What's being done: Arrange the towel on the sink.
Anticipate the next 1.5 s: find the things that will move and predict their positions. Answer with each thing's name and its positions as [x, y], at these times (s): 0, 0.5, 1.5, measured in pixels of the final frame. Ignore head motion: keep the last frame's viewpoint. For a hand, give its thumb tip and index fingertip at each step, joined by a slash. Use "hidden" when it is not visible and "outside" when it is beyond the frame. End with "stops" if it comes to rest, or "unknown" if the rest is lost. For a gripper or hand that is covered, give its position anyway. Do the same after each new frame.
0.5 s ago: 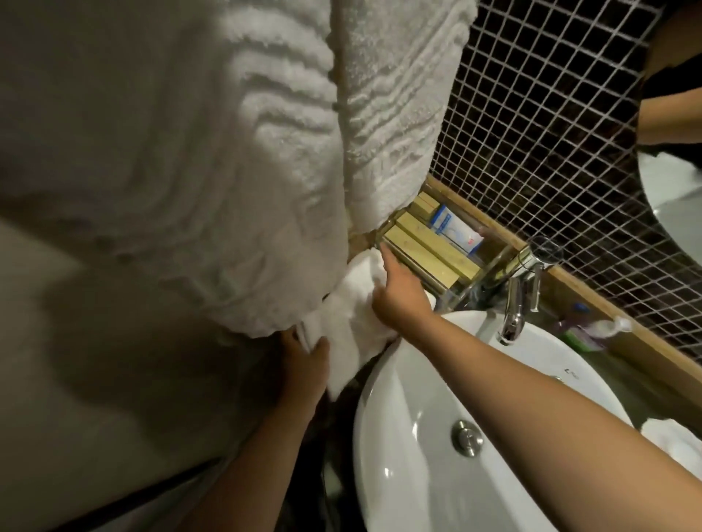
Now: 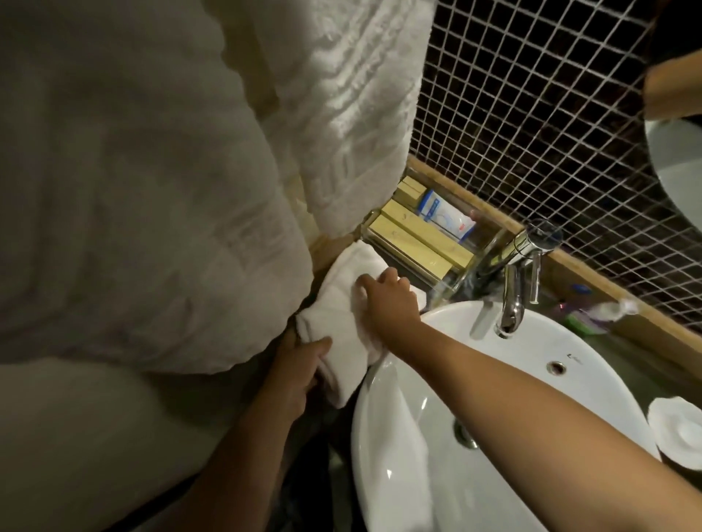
small white folded towel: [343, 316] [344, 317] [342, 296]
left hand: [333, 340]/[308, 321] [328, 326]/[301, 321] [348, 345]/[342, 305]
right hand: [362, 309]/[361, 283] [369, 293]/[363, 283] [346, 307]/[366, 267]

